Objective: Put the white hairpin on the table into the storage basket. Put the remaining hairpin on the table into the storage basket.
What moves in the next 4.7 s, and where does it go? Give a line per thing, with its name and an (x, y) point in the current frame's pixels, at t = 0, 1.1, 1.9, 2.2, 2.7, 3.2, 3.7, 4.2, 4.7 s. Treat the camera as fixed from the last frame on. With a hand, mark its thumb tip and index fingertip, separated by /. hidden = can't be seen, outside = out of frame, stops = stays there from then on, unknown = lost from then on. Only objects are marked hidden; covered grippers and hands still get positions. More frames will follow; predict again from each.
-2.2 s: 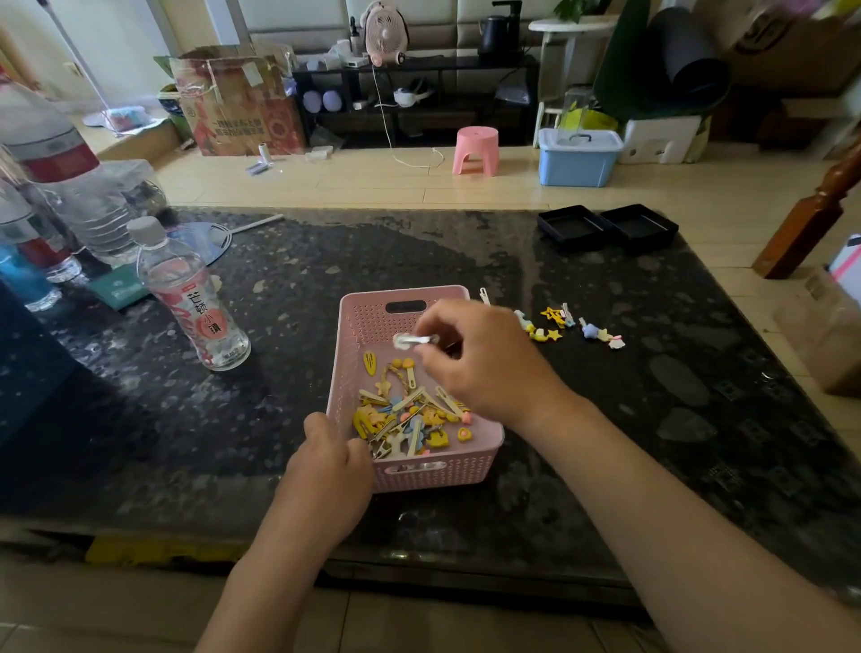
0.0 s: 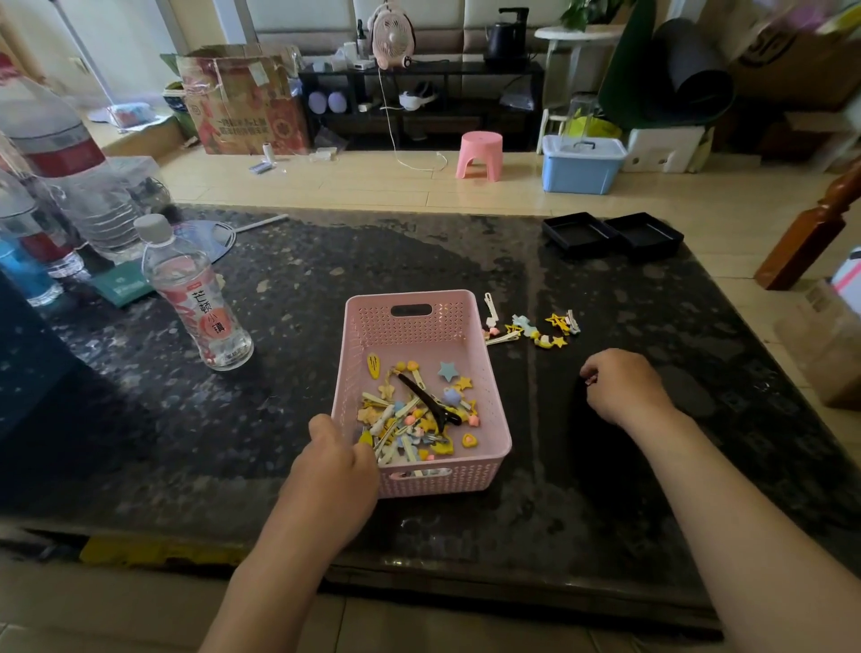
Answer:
pink storage basket: (420, 390) (423, 391) (422, 390) (421, 391) (420, 390) (419, 389) (373, 379) stops
bunch of yellow star hair clips: (561, 323) (559, 323) (549, 349) (553, 342) hidden hidden hidden hidden hidden
bunch of yellow and pale blue clips: (522, 330) (522, 330) (522, 330) (522, 330) (522, 330) (522, 330) (499, 336) (510, 344) (447, 309)
left hand: (349, 434)/(343, 424) (353, 435)/(344, 421) (353, 430)/(342, 423) (354, 433)/(341, 424) (356, 436)/(344, 433) (351, 428)/(350, 432) (309, 425)/(307, 434) stops
right hand: (597, 394)/(582, 374) (549, 354)/(566, 317) (554, 355)/(547, 350) (546, 353)/(555, 343) (441, 334)/(432, 325) (528, 346)/(540, 322) (493, 337)/(495, 323) (514, 353)/(501, 330) (445, 317)/(443, 289)

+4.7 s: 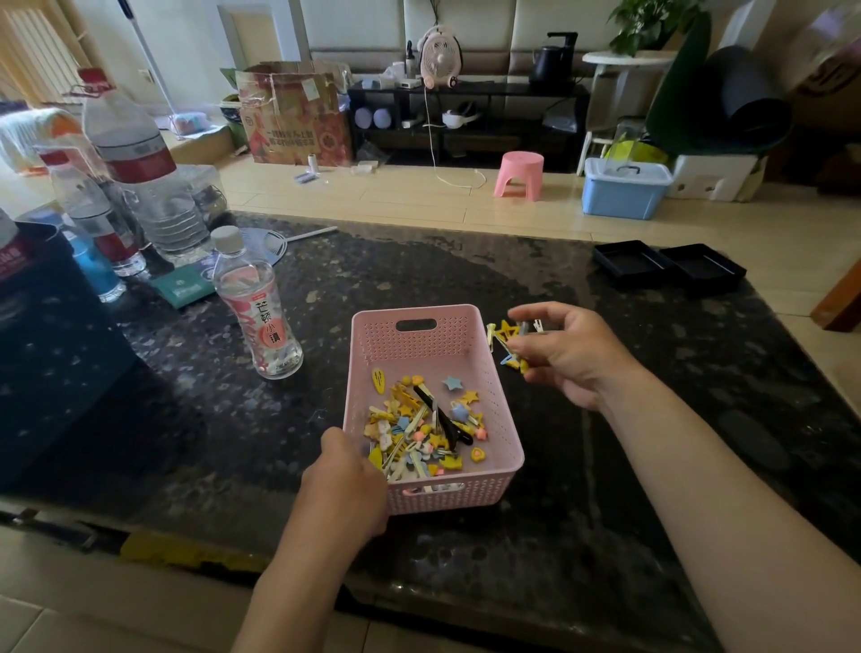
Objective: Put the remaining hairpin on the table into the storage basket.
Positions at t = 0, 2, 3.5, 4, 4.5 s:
blue hair clip: (510, 359) (522, 365) (461, 341) hidden hidden
right hand: (506, 345)/(505, 316) (537, 378)/(534, 365) (464, 347)/(454, 336) (507, 394)/(498, 372) (522, 360)/(515, 366)

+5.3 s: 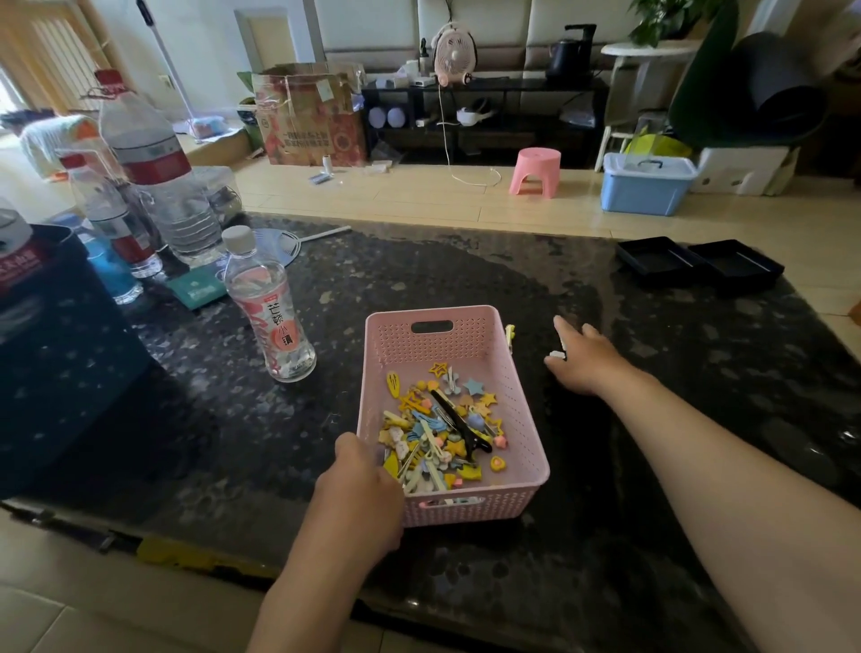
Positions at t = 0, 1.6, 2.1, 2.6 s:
long white hairpin: (557, 354) (402, 408) stops
pale yellow hairpin: (510, 334) (509, 332) (543, 369) (462, 328)
right hand: (547, 356)/(562, 316) (484, 367)/(492, 359) (546, 381)/(550, 361) (467, 330)/(466, 313)

